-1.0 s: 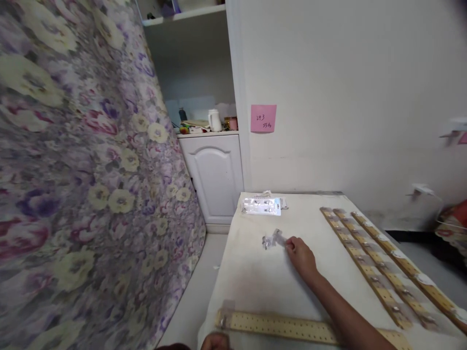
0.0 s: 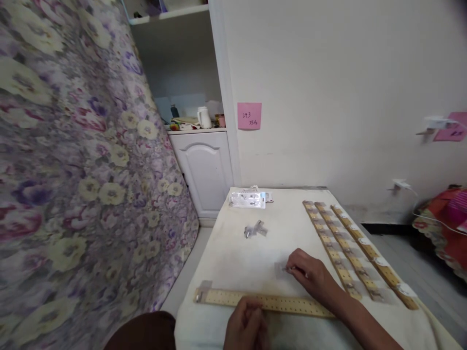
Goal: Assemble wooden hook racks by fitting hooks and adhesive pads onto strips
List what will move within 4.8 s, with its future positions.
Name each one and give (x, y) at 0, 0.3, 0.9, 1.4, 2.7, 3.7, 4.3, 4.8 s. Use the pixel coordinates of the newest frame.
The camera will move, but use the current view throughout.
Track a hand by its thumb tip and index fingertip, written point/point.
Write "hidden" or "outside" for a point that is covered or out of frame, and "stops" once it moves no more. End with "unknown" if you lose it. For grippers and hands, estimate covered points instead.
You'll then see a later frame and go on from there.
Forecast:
clear adhesive hook: (282, 267) (291, 289) (307, 289) (309, 296) (346, 308) stops
left hand: (268, 301)/(267, 308) (285, 286)/(283, 296) (298, 292)/(295, 300) (311, 304)/(306, 309) (349, 316)/(351, 321) (349, 314)/(351, 321) (353, 316)/(353, 321) (352, 314)/(353, 320)
right hand: (292, 269)/(290, 273) (301, 287)/(296, 294) (320, 277)/(316, 276) (317, 302)/(308, 275) (348, 292)/(338, 288) (365, 305)/(356, 301) (357, 305)/(350, 307) (356, 306)/(353, 309)

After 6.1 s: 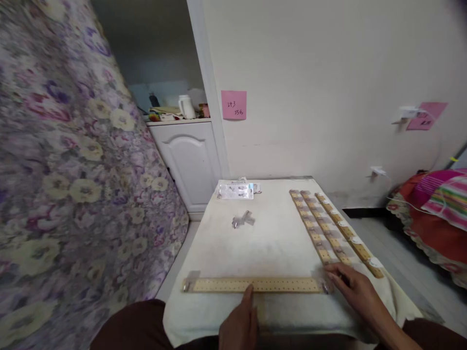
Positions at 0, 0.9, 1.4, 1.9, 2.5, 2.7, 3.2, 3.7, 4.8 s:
clear adhesive hook: (250, 221) (244, 221) (248, 254) (255, 276) (264, 290) (264, 295) (266, 297) (268, 304) (263, 301)
right hand: (330, 274)/(325, 272) (251, 224)/(250, 225) (260, 259)/(260, 262) (268, 285)/(266, 291) (276, 296)/(270, 299) (277, 297)/(271, 300) (280, 288)/(276, 289) (275, 291)/(272, 289) (270, 301)/(264, 289)

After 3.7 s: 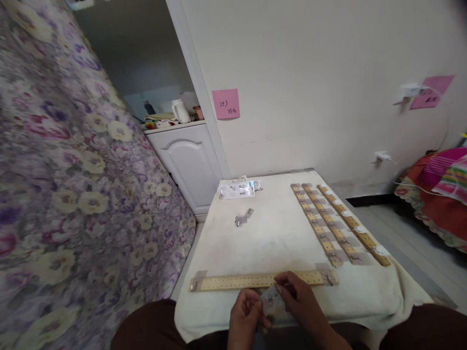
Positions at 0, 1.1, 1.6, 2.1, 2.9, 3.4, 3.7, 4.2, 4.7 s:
clear adhesive hook: (271, 299) (266, 297) (261, 294) (259, 285) (260, 283) stops
left hand: (263, 298)/(258, 303) (264, 303)/(260, 307) (259, 299)/(256, 303) (257, 290)/(252, 295) (256, 288)/(252, 294) (257, 291)/(253, 294) (259, 297)/(262, 287) (260, 299)/(263, 287) (259, 301)/(262, 286)
right hand: (278, 286)/(276, 284) (274, 296)/(267, 284) (270, 285)/(265, 282) (267, 271)/(263, 272) (268, 270)/(262, 268) stops

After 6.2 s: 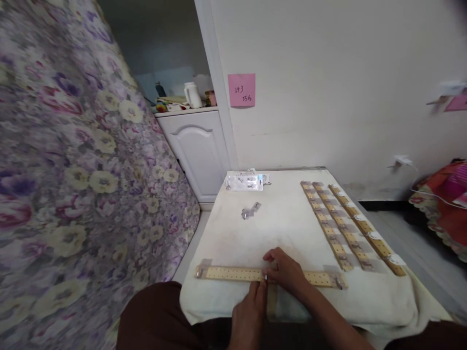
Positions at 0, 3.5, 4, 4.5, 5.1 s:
clear adhesive hook: (244, 213) (244, 252) (233, 278) (240, 292) (231, 275)
left hand: (257, 303)/(267, 279) (237, 288)/(241, 282) (235, 284)/(237, 292) (243, 295)/(240, 307) (230, 282)/(231, 298)
right hand: (269, 272)/(266, 261) (251, 257)/(254, 262) (243, 292)/(243, 293) (247, 285)/(248, 283) (240, 265)/(239, 266)

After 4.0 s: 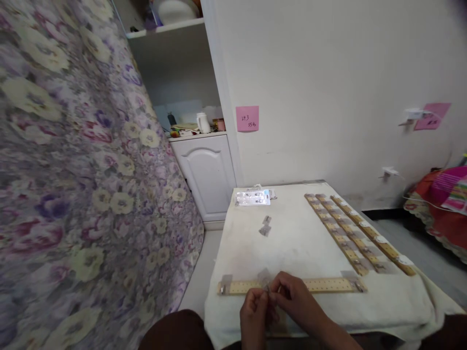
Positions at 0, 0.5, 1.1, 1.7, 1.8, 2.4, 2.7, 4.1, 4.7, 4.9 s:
clear adhesive hook: (266, 283) (274, 296) (261, 283) (267, 287) stops
left hand: (267, 290)/(268, 301) (276, 300)/(273, 314) (260, 290)/(262, 307) (265, 289)/(268, 305) (266, 290)/(268, 304) (266, 290)/(268, 303) (267, 290)/(269, 304) stops
right hand: (275, 298)/(275, 299) (277, 292)/(277, 290) (266, 275)/(265, 276) (271, 275)/(272, 278) stops

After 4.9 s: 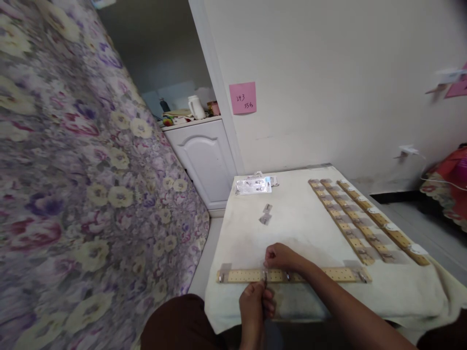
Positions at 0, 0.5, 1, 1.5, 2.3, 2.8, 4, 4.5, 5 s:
clear adhesive hook: (265, 218) (265, 218) (265, 218) (265, 218) (265, 218) (265, 218) (263, 219) (264, 219) (265, 238)
right hand: (269, 265)/(269, 266) (270, 265)/(270, 265) (270, 265)/(270, 265) (270, 265)/(270, 265) (268, 273)/(269, 264) (269, 275)/(267, 261) (266, 222)/(267, 223) (264, 221)/(266, 225) (267, 240)/(268, 242)

